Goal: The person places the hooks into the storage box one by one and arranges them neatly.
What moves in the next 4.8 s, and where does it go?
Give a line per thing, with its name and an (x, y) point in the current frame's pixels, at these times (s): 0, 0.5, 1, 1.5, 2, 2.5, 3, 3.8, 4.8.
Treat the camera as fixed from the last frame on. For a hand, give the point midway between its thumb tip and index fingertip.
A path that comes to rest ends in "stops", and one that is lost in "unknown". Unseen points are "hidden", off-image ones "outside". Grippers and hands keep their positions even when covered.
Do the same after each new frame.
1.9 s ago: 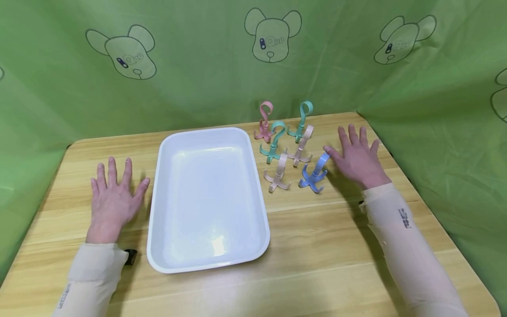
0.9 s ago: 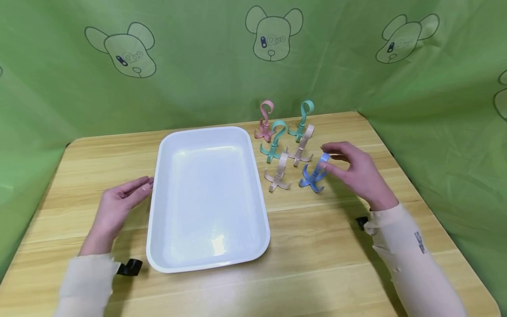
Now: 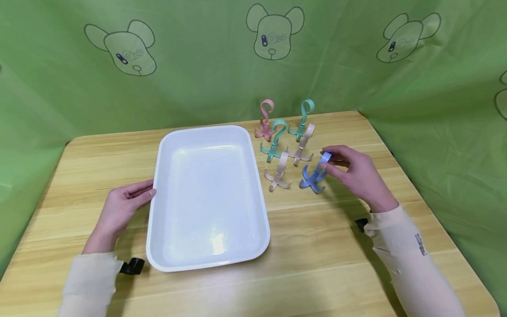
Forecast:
blue plastic hook: (316, 173) (320, 162) (321, 146) (302, 133) (274, 127) (241, 136) (214, 146) (194, 158) (194, 163)
right hand: (333, 157) (340, 144) (342, 125) (322, 112) (289, 107) (250, 118) (219, 126) (198, 142) (198, 149)

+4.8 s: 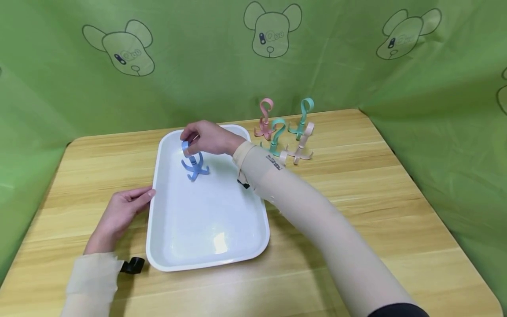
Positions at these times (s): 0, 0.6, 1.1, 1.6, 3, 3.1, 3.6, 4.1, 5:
beige plastic hook: (280, 169) (280, 169) (280, 169) (280, 169) (280, 169) (280, 169) (278, 172) (279, 171) (282, 156)
right hand: (197, 148) (203, 137) (221, 133) (245, 131) (294, 148) (293, 150) (292, 158) (293, 156) (297, 141)

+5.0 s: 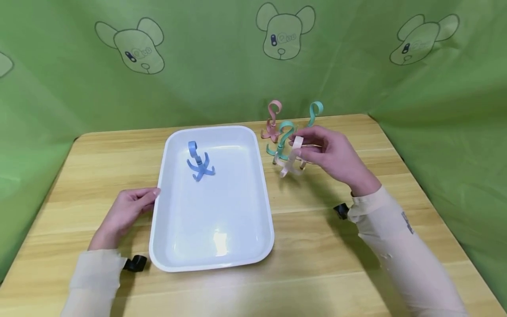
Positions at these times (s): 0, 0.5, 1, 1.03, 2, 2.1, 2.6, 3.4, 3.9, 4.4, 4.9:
beige plastic hook: (291, 160) (283, 149) (262, 141) (261, 141) (236, 152) (236, 153) (234, 158) stops
right hand: (306, 145) (297, 132) (273, 122) (271, 122) (245, 132) (244, 133) (243, 139) (243, 143) (248, 137) (274, 127) (297, 123)

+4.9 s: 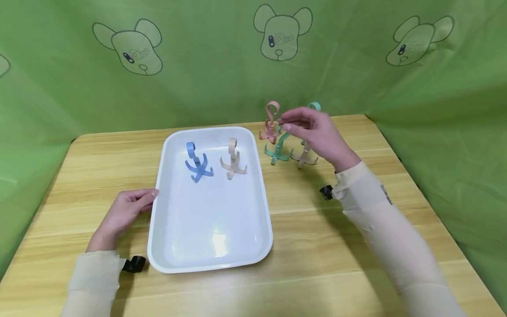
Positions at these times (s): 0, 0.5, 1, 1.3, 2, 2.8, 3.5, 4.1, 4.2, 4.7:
beige plastic hook: (306, 151) (306, 151) (306, 151) (306, 151) (308, 150) (309, 148) (318, 144) (304, 148) (302, 149) (283, 153)
right hand: (295, 123) (316, 118) (327, 124) (327, 128) (327, 131) (328, 130) (337, 123) (323, 126) (320, 127) (300, 131)

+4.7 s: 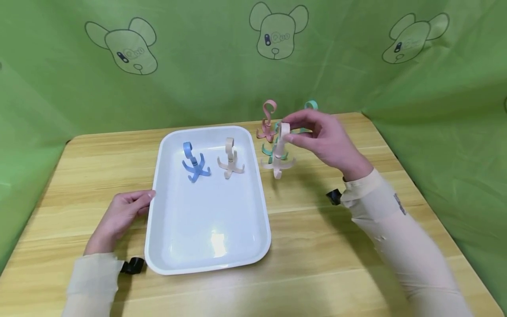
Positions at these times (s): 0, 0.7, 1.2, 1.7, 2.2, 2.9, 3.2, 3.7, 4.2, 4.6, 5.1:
beige plastic hook: (280, 153) (252, 167) (230, 174) (215, 179) (208, 185) (193, 193) stops
right hand: (297, 130) (263, 145) (240, 153) (222, 160) (214, 168) (199, 176) (198, 178) (198, 174) (226, 146) (247, 128) (273, 118)

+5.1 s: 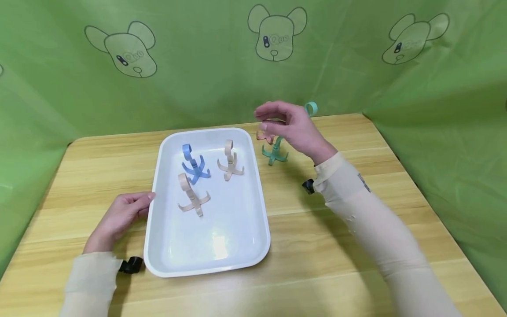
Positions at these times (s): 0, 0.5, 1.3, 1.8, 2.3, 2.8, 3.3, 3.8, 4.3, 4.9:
mint green plastic hook: (276, 147) (276, 147) (276, 147) (272, 145) (273, 145) (278, 144) (280, 141) (269, 143) (261, 150) (247, 162)
right hand: (271, 120) (288, 115) (296, 122) (294, 127) (296, 129) (299, 126) (303, 123) (297, 123) (288, 129) (269, 140)

